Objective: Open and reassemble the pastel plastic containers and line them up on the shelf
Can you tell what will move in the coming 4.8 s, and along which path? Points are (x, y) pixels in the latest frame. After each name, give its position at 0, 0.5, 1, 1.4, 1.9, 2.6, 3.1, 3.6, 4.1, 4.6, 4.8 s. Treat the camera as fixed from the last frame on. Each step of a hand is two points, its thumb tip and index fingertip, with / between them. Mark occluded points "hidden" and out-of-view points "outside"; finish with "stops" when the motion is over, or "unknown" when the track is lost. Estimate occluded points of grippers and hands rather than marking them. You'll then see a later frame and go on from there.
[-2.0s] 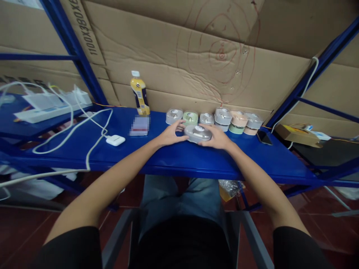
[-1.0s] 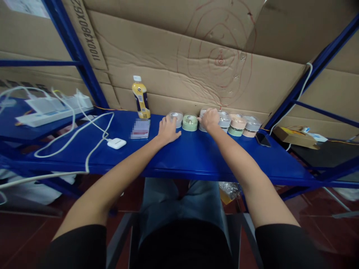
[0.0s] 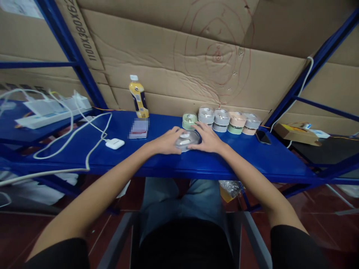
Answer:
gray plastic container: (206, 114) (206, 114) (206, 114) (206, 114) (206, 114) (206, 114) (206, 114) (204, 114) (184, 113) stops
gray plastic container: (187, 140) (201, 142) (198, 140) (192, 133) (199, 140) (196, 132) (191, 112) (189, 113) (168, 111) (165, 111) (164, 111)
green plastic container: (190, 120) (190, 120) (190, 120) (190, 120) (190, 120) (190, 120) (190, 120) (191, 125) (168, 123) (165, 123) (165, 123)
gray plastic container: (207, 124) (207, 124) (207, 124) (207, 124) (207, 124) (207, 124) (207, 124) (205, 126) (184, 124) (181, 124) (181, 124)
gray plastic container: (222, 117) (222, 117) (222, 117) (222, 117) (222, 117) (222, 117) (222, 117) (220, 116) (200, 114) stops
gray plastic container: (220, 128) (220, 128) (220, 128) (220, 128) (220, 128) (220, 128) (220, 128) (218, 127) (200, 126) stops
pink plastic container: (237, 119) (237, 119) (237, 119) (237, 119) (237, 119) (237, 119) (237, 119) (235, 118) (216, 117) stops
green plastic container: (234, 130) (234, 130) (234, 130) (234, 130) (234, 130) (234, 130) (234, 130) (233, 129) (214, 128) stops
gray plastic container: (252, 121) (252, 121) (252, 121) (252, 121) (252, 121) (252, 121) (250, 120) (248, 120) (230, 118) (227, 116) (233, 114)
pink plastic container: (249, 132) (249, 132) (249, 132) (249, 132) (249, 132) (249, 132) (249, 131) (247, 130) (229, 129) (225, 128) (228, 125)
left hand: (181, 151)/(188, 135) (198, 153)/(197, 128) (195, 145)/(196, 142) (188, 137)/(186, 133) (197, 153)/(195, 125) (194, 141)/(189, 121) (195, 112)/(183, 108) (190, 111)/(183, 108) (166, 110)/(157, 107) (162, 108)/(156, 109) (162, 105)/(151, 100)
right hand: (187, 146)/(189, 128) (200, 145)/(198, 130) (212, 130)/(213, 125) (212, 133)/(214, 124) (195, 148)/(191, 132) (215, 121)/(213, 118) (262, 112)/(261, 115) (259, 111)/(253, 116) (227, 118)/(235, 114) (221, 123)/(234, 113) (229, 118)/(242, 109)

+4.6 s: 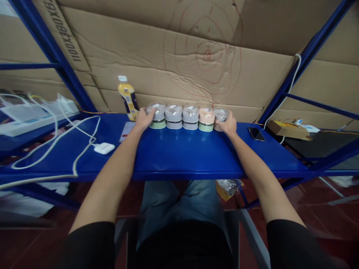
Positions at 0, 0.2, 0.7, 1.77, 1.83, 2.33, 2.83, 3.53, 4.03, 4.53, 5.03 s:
gray plastic container: (221, 115) (227, 112) (192, 135) (192, 138) (188, 134) (172, 131) (192, 138) (192, 139) (192, 141) (214, 142) (235, 125)
left hand: (154, 109)/(148, 110) (154, 106)/(142, 101) (190, 147)/(189, 122) (189, 142)/(190, 138) (186, 138)/(187, 136) (172, 134)/(169, 134) (193, 145)/(190, 129) (193, 152)/(188, 124) (193, 153)/(190, 127) (191, 150)/(189, 132) (190, 148)/(189, 135)
right hand: (215, 122)/(228, 112) (223, 117)/(235, 108) (200, 147)/(193, 126) (210, 140)/(211, 130) (211, 143)/(211, 131) (211, 146)/(210, 132) unknown

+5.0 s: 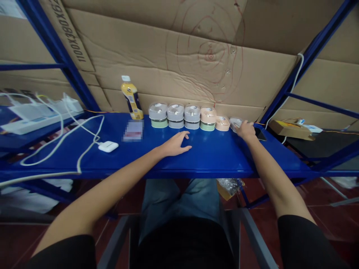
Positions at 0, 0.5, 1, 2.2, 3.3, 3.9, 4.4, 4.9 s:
pink plastic container: (222, 123) (223, 128) (207, 143) (189, 135) (189, 136) (195, 139) (224, 126) (223, 125)
left hand: (191, 147)/(191, 134) (191, 147)/(190, 135) (194, 153)/(191, 129) (187, 137)/(189, 135) (191, 146)/(185, 124) (189, 145)/(185, 127) (186, 142)/(184, 128) (187, 142)/(185, 130)
right hand: (235, 127)/(245, 123) (220, 135)/(224, 127) (201, 147)/(204, 131) (209, 135)/(212, 127) (187, 143)/(182, 129) (197, 148)/(196, 130) (229, 130)/(231, 125) (206, 118)/(215, 113)

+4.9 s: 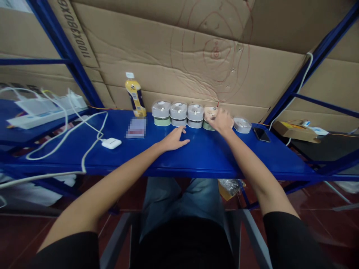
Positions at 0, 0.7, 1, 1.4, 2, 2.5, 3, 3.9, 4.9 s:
pink plastic container: (211, 114) (204, 130) (194, 139) (193, 140) (182, 129) (193, 137) (193, 136) (244, 109) (245, 118)
left hand: (189, 141)/(188, 129) (190, 140)/(188, 122) (191, 152)/(191, 128) (192, 149)/(191, 128) (181, 135)/(179, 133) (192, 144)/(187, 123) (193, 148)/(187, 123) (191, 140)/(187, 125) (191, 140)/(187, 127)
right hand: (210, 117)/(219, 112) (212, 134)/(210, 120) (199, 152)/(194, 130) (195, 138)/(195, 125) (210, 139)/(210, 127) (203, 133)/(202, 119) (189, 146)/(186, 128) (235, 114)/(249, 106) (222, 124)/(223, 118)

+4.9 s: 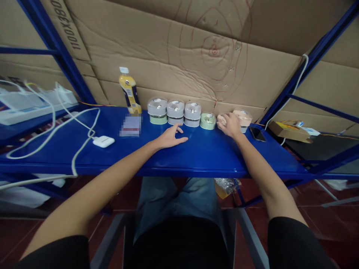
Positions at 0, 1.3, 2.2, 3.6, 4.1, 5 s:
gray plastic container: (192, 110) (192, 110) (192, 110) (192, 110) (191, 110) (190, 137)
green plastic container: (208, 121) (189, 138) (189, 137) (209, 121) stops
left hand: (187, 139)/(184, 126) (190, 147)/(192, 140) (190, 144)/(186, 124) (185, 140)/(184, 126) (185, 140)/(185, 128) (188, 149)/(187, 124)
right hand: (219, 123)/(220, 117) (197, 135)/(200, 122) (197, 137)/(195, 122) (212, 123)/(215, 120) (185, 114)/(198, 104) (190, 151)/(187, 127)

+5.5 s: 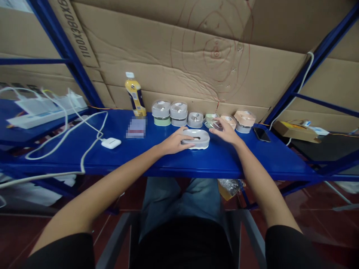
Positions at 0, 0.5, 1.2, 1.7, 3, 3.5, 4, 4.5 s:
gray plastic container: (196, 137) (186, 129) (193, 137) (206, 127) (229, 116) stops
gray plastic container: (195, 120) (195, 120) (195, 120) (195, 120) (194, 128) (191, 138) (196, 138) (186, 130)
left hand: (194, 146)/(195, 140) (183, 134)/(181, 131) (194, 149)/(191, 124) (190, 140)/(185, 123) (189, 141)/(186, 122) (190, 150)/(189, 124) (192, 146)/(193, 140) (183, 136)/(181, 128)
right hand: (208, 130)/(211, 120) (208, 133)/(210, 122) (190, 146)/(186, 129) (207, 135)/(209, 119) (189, 133)/(195, 125) (188, 152)/(183, 129) (208, 126)/(208, 119) (207, 131)/(209, 122)

